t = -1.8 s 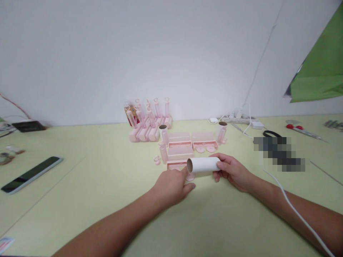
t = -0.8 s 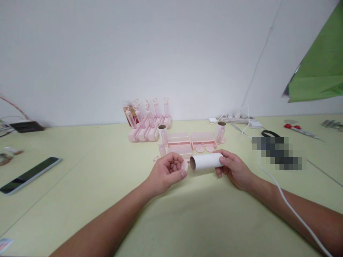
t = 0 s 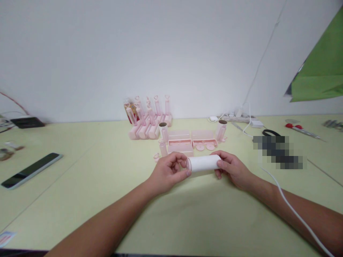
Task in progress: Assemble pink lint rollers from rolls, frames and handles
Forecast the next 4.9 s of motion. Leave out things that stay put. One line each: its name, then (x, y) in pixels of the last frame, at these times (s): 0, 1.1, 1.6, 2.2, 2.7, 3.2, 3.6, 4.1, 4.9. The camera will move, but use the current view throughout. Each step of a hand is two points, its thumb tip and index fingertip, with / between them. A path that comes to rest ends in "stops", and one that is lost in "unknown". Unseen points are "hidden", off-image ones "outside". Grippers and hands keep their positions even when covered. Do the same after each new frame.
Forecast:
white lint roll: (205, 163) (208, 154) (207, 155) (210, 164) (223, 175) (216, 174) (216, 180) (216, 182) (217, 174)
round pink end cap: (189, 166) (194, 151) (192, 153) (201, 175) hidden hidden hidden hidden hidden
round pink end cap: hidden hidden hidden (182, 177) (181, 179) (194, 173) (204, 179) (205, 181) (207, 170)
left hand: (190, 173)/(186, 163) (195, 181)/(192, 153) (182, 172)/(188, 159) (181, 186)/(179, 183) (180, 184)/(177, 181) (195, 183)/(195, 169) (205, 190)/(206, 174) (205, 191)/(207, 175) (202, 189)/(195, 156)
right hand: (216, 163)/(211, 160) (219, 155)/(215, 158) (219, 156)/(215, 158) (221, 155)/(216, 155) (218, 166)/(210, 156) (213, 186)/(206, 168) (212, 193)/(207, 177) (212, 195)/(207, 179) (211, 183)/(210, 170)

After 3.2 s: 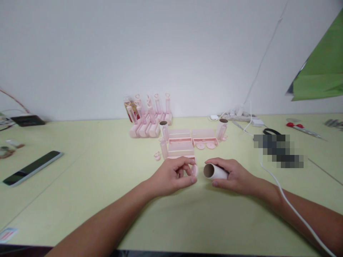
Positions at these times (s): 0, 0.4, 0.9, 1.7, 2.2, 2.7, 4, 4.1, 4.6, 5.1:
white lint roll: (216, 172) (216, 179) (216, 181) (217, 172) (218, 170) (218, 170) (218, 170) (218, 170) (214, 174) (209, 169)
round pink end cap: (195, 171) (204, 177) (205, 179) (208, 169) (209, 166) (210, 166) (210, 167) (210, 166) (215, 159) (220, 156)
pink roller frame: (182, 158) (182, 158) (182, 158) (182, 158) (182, 158) (182, 158) (187, 167) (189, 172) stops
left hand: (196, 181)/(196, 167) (205, 188)/(207, 172) (205, 189)/(207, 173) (202, 187)/(196, 155) (199, 181)/(191, 151) (202, 195)/(206, 165) (184, 170)/(175, 173) (186, 172)/(175, 177) (187, 171)/(183, 174) (191, 166)/(192, 162)
right hand: (213, 184)/(206, 166) (212, 192)/(207, 175) (212, 193)/(207, 178) (211, 181)/(210, 168) (211, 178)/(212, 166) (211, 178)/(213, 166) (212, 178)/(213, 166) (212, 178)/(213, 167) (214, 169)/(215, 162) (218, 165)/(216, 160)

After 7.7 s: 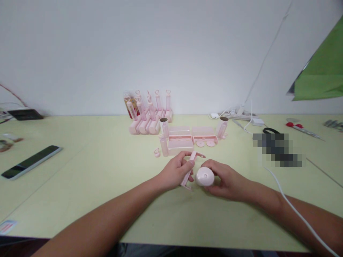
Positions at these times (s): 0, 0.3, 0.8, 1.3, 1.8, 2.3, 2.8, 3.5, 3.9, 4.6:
white lint roll: (205, 178) (208, 164) (206, 164) (207, 164) (209, 173) (208, 179) (211, 183) (212, 184) (211, 186) (211, 173)
pink roller frame: (189, 170) (190, 165) (191, 164) (194, 166) (198, 179) (197, 186) (201, 192) (205, 196) (205, 200) (205, 182)
left hand: (195, 162)/(197, 157) (196, 159)/(190, 147) (196, 159)/(189, 145) (200, 165)/(189, 143) (198, 168)/(199, 158) (199, 167)/(201, 164) (199, 169)/(201, 169) (208, 184)/(197, 173) (208, 188)/(196, 165) (203, 175)/(201, 163)
right hand: (208, 188)/(203, 176) (208, 173)/(204, 157) (207, 172)/(202, 161) (208, 173)/(201, 161) (212, 184)/(199, 170) (209, 196)/(202, 157) (217, 199)/(200, 164) (223, 206)/(200, 172) (221, 208)/(197, 172) (209, 181)/(205, 157)

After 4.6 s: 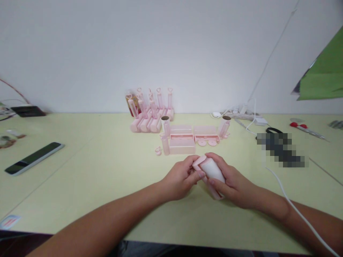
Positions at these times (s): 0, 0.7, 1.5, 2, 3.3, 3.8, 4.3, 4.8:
white lint roll: (213, 173) (213, 175) (222, 163) (226, 162) (217, 172) (215, 172) (223, 161) (225, 158)
pink roller frame: (207, 181) (206, 181) (213, 166) (217, 164) (208, 175) (206, 174) (215, 162) (216, 159)
translucent pink handle: (166, 145) (166, 145) (166, 144) (194, 163) (197, 176) (195, 175) (196, 159) (196, 157)
pink heart-loop handle plug: (158, 151) (158, 151) (158, 151) (158, 151) (158, 151) (158, 151) (158, 149) (179, 156)
left hand: (205, 174)/(203, 163) (204, 174)/(204, 163) (169, 143)/(164, 140) (195, 169)/(199, 163) (203, 179)/(200, 179) (203, 178)/(198, 180) (164, 150)/(158, 145) (180, 152)/(178, 155)
right hand: (211, 180)/(207, 156) (211, 179)/(206, 155) (215, 164)/(215, 145) (220, 161)/(214, 148) (211, 174)/(211, 152) (207, 173)/(209, 153) (216, 160)/(214, 148) (217, 157)/(217, 145)

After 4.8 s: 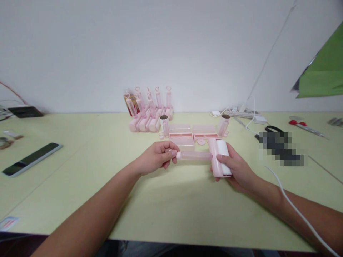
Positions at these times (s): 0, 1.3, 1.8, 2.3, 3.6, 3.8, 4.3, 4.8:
white lint roll: (223, 157) (228, 159) (228, 160) (226, 163) (225, 164) (225, 164) (230, 158) (228, 141)
pink roller frame: (215, 158) (218, 160) (218, 162) (216, 163) (216, 165) (216, 165) (219, 159) (219, 149)
translucent pink handle: (195, 156) (199, 160) (199, 161) (198, 163) (199, 164) (198, 164) (199, 158) (201, 158)
pink heart-loop handle plug: (177, 155) (178, 160) (179, 161) (178, 163) (180, 164) (179, 163) (178, 160) (185, 168)
left hand: (179, 152)/(177, 154) (185, 165)/(184, 164) (187, 167)/(186, 165) (186, 169)/(187, 166) (186, 170)/(189, 162) (185, 169)/(189, 161) (186, 166)/(189, 156) (196, 174)/(190, 169)
right hand: (216, 156)/(215, 144) (219, 159)/(224, 142) (219, 160)/(223, 144) (218, 163)/(222, 146) (215, 163)/(218, 149) (216, 162)/(219, 148) (222, 158)/(224, 140) (246, 146)/(226, 136)

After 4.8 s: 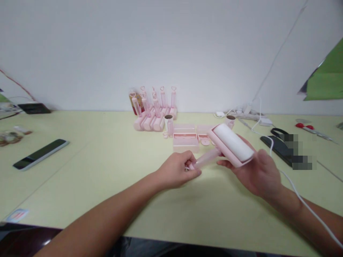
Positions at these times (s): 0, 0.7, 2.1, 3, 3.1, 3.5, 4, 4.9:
white lint roll: (234, 142) (214, 153) (203, 168) (203, 166) (203, 166) (203, 164) (203, 167) hidden
pink roller frame: (225, 149) (221, 162) (210, 173) (211, 171) (211, 171) (211, 169) (211, 173) (201, 161)
translucent pink handle: (206, 158) (234, 181) (224, 183) (221, 179) (221, 179) (220, 177) (221, 181) (215, 169)
pink heart-loop handle plug: (190, 167) (249, 201) (251, 203) (256, 205) (257, 205) (256, 204) (252, 206) hidden
translucent roller cover: (186, 144) (187, 145) (199, 163) (199, 160) (199, 160) (199, 158) (202, 166) (194, 157)
left hand: (200, 174)/(194, 169) (187, 155)/(187, 140) (198, 171)/(198, 163) (198, 159)/(195, 163) (199, 158)/(194, 163) (199, 158)/(193, 161) (208, 175)/(204, 165) (200, 164)/(196, 158)
right hand: (254, 147)/(232, 137) (220, 174)/(219, 173) (213, 180)/(213, 185) (215, 176)/(214, 186) (215, 176)/(215, 187) (216, 174)/(215, 185) (213, 179)/(213, 186) (215, 174)/(216, 178)

